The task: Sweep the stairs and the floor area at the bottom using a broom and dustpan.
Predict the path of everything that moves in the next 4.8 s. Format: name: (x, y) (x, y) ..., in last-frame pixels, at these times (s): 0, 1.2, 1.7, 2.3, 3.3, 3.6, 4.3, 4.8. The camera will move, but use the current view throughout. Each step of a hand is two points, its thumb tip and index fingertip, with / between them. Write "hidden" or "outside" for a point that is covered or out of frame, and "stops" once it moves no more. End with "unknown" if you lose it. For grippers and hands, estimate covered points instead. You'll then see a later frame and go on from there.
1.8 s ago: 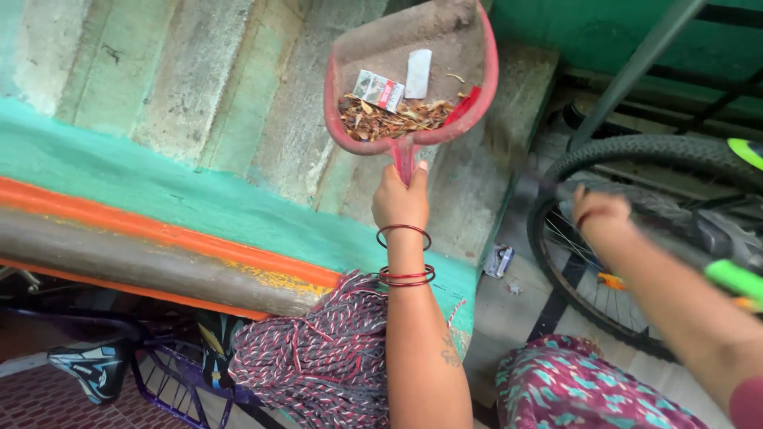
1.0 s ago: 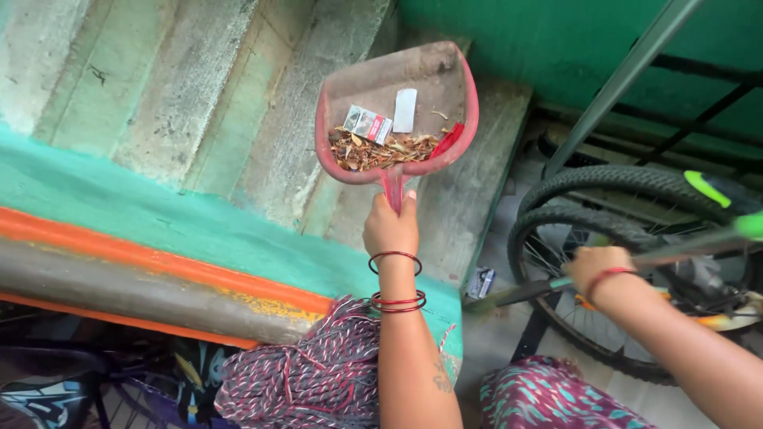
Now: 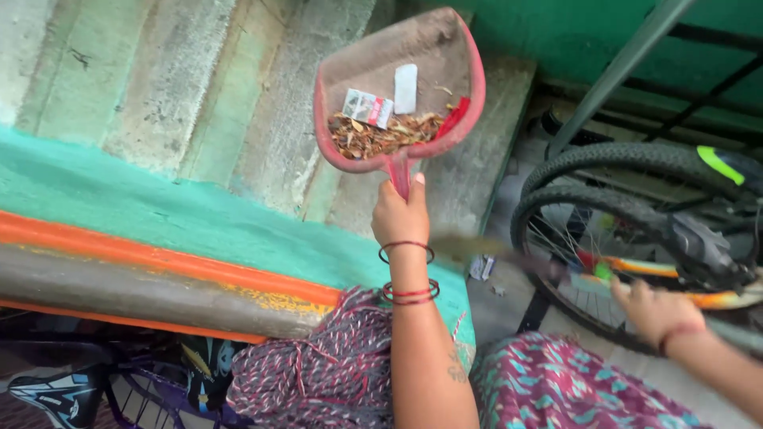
red dustpan: (399, 95) (415, 100) (415, 102) (413, 93) (408, 66) (415, 68) (424, 82) (436, 85)
grass broom with green handle: (578, 278) (553, 165) (572, 297) (581, 218) (631, 91) (626, 108) (558, 212) (602, 310)
left hand: (420, 177)/(401, 192) (429, 180)/(408, 194) (428, 175)/(408, 188) (427, 171)/(407, 184) (424, 152)/(403, 168) (429, 151)/(407, 167) (440, 157)/(417, 172) (451, 153)/(425, 164)
right hand: (630, 304)/(611, 280) (558, 200)/(572, 190) (657, 312)/(635, 293) (601, 233)/(585, 220) (594, 136)/(601, 131) (587, 133)/(591, 126) (535, 221)/(537, 214) (627, 328)/(633, 319)

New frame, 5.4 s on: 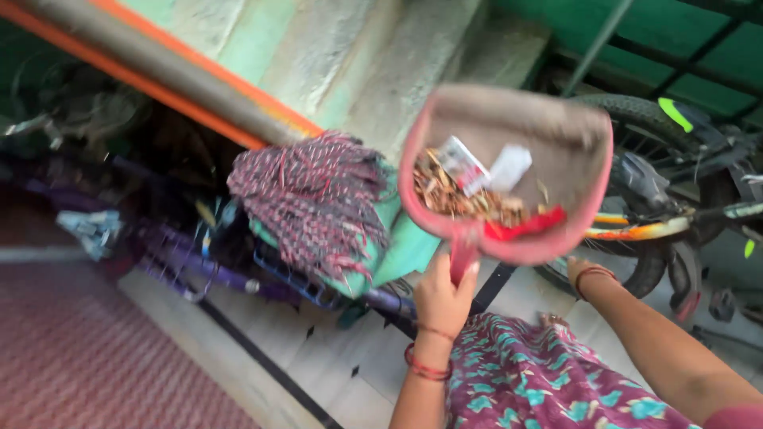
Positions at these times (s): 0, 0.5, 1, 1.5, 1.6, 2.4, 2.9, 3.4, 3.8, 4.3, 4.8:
red dustpan: (507, 176) (449, 273) (412, 367) (410, 425) outside outside outside outside outside outside outside
grass broom with green handle: (553, 274) (566, 250) (548, 262) (539, 276) (522, 280) (518, 327) (563, 300) (575, 305) (571, 275) (582, 324) (572, 294)
left hand: (474, 265)/(456, 264) (473, 340)/(462, 342) (465, 427)/outside outside outside outside outside outside outside outside outside
right hand: (581, 285)/(578, 271) (615, 274)/(609, 263) (619, 270)/(587, 254) (591, 271)/(569, 264) (563, 277)/(553, 270) (559, 321)/(565, 316) (621, 312)/(617, 300) (638, 328)/(640, 315) (641, 287)/(651, 276) (662, 327)/(654, 312) (635, 296)/(627, 283)

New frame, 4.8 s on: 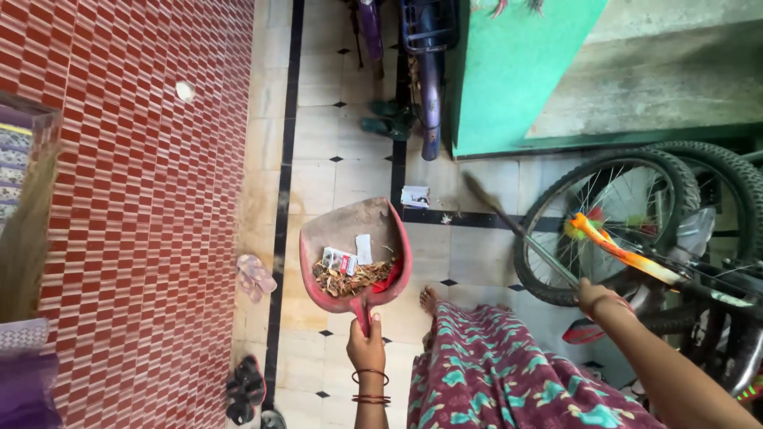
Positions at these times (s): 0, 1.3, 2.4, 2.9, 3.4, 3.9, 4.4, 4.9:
red dustpan: (355, 259) (290, 205) (292, 230) (337, 253) (371, 273) (382, 285) (378, 292) (302, 355)
grass broom with green handle: (542, 253) (475, 199) (460, 235) (503, 252) (552, 264) (549, 281) (545, 311) (496, 259)
crumpled white and purple packet: (415, 197) (415, 197) (406, 225) (412, 235) stops
left hand: (376, 313)/(372, 320) (313, 252)/(312, 261) (316, 275)/(317, 286) (356, 306)/(353, 311) (388, 333)/(382, 336) (395, 342)/(388, 348) (390, 352)/(384, 359) (334, 411)/(329, 417)
right hand: (576, 292)/(581, 285) (517, 214)/(505, 199) (497, 253)/(500, 242) (541, 281)/(545, 282) (578, 304)/(582, 298) (572, 317)/(576, 312) (561, 356)/(564, 336) (509, 283)/(518, 285)

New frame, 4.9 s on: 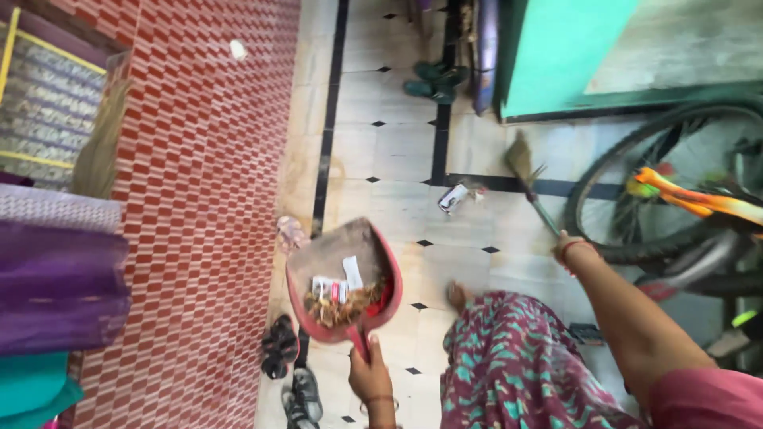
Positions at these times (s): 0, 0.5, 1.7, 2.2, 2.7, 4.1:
red dustpan: (345, 282) (359, 271) (302, 330) (355, 294) (349, 307) (338, 307)
grass broom with green handle: (542, 214) (508, 228) (428, 279) (479, 266) (494, 260) (426, 297)
crumpled white and purple packet: (453, 198) (453, 198) (461, 239) stops
left hand: (374, 335)/(369, 344) (384, 324)/(378, 331) (318, 388)/(311, 388) (353, 368)/(353, 362) (350, 379)/(350, 372) (355, 367)/(353, 372)
right hand: (557, 238)/(566, 242) (534, 267)/(539, 263) (411, 313)/(412, 304) (468, 299)/(465, 283) (482, 292)/(476, 278) (429, 343)/(427, 333)

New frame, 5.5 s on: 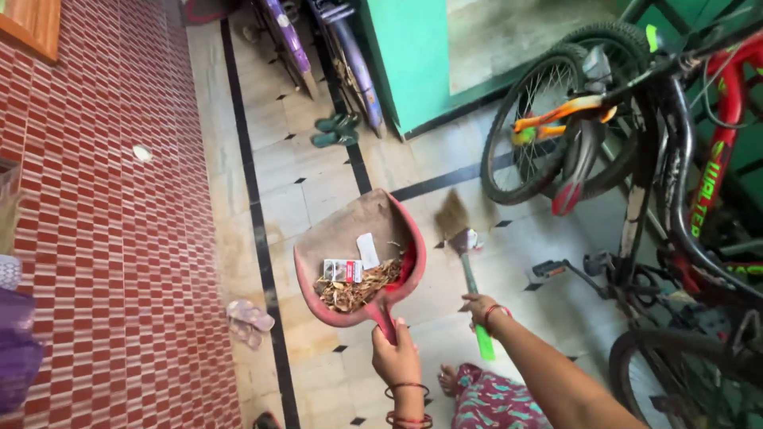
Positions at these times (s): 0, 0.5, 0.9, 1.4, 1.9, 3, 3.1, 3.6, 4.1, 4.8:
red dustpan: (360, 261) (350, 281) (334, 317) (327, 341) (313, 366) (326, 360) (327, 359) (338, 342) (338, 340) (349, 354)
grass broom with green handle: (467, 272) (430, 304) (479, 312) (428, 358) (489, 368) (434, 302) (446, 297) (488, 322) (441, 342) (459, 358)
crumpled white and purple packet: (473, 240) (468, 247) (491, 264) (517, 285) (517, 285) (517, 285) (517, 285) (517, 292) (538, 365) (538, 365)
left hand: (399, 318)/(397, 327) (391, 342)/(388, 350) (380, 375)/(379, 383) (376, 401)/(376, 409) (369, 418)/(371, 425) (360, 428)/outside (357, 428)/outside (354, 420)/(352, 423) (355, 418)/(352, 423) outside
right hand: (463, 308)/(459, 299) (446, 343)/(436, 338) (476, 351)/(469, 347) (447, 391)/(443, 387) (538, 425)/(525, 411) (452, 339)/(446, 329) (459, 340)/(451, 327) (475, 357)/(476, 344) (433, 393)/(428, 374) (427, 403)/(431, 385)

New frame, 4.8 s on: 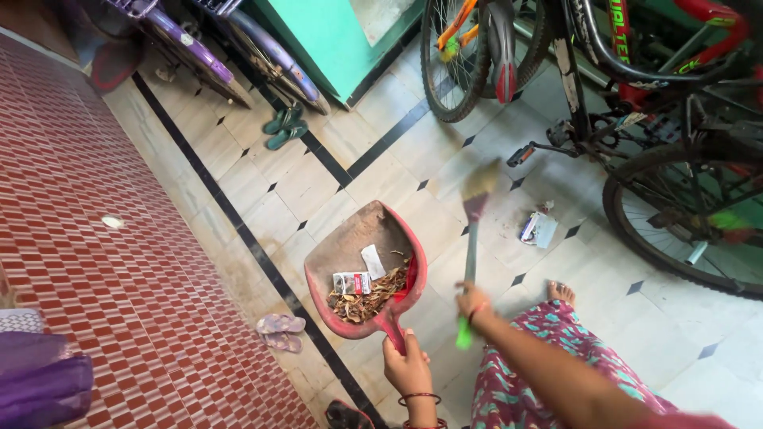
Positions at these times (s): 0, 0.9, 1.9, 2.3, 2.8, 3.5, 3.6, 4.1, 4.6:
red dustpan: (366, 272) (381, 261) (439, 323) (467, 351) (452, 358) (482, 372) (484, 367) (518, 364) (527, 371)
grass broom with green handle: (471, 253) (499, 268) (549, 316) (535, 324) (599, 296) (595, 364) (587, 364) (603, 352) (553, 393)
crumpled white and purple packet: (539, 230) (539, 230) (558, 261) (644, 286) (635, 284) (646, 317) (664, 325) (698, 345) (698, 345)
left hand: (408, 329)/(407, 333) (425, 318)/(423, 324) (485, 395)/(480, 401) (504, 426)/outside outside outside outside outside outside
right hand: (459, 301)/(457, 287) (516, 312)/(501, 302) (550, 353)/(549, 348) (541, 368)/(535, 360) (581, 322)/(572, 315) (574, 402)/(567, 393) (560, 402)/(557, 392) (596, 397)/(583, 381) outside

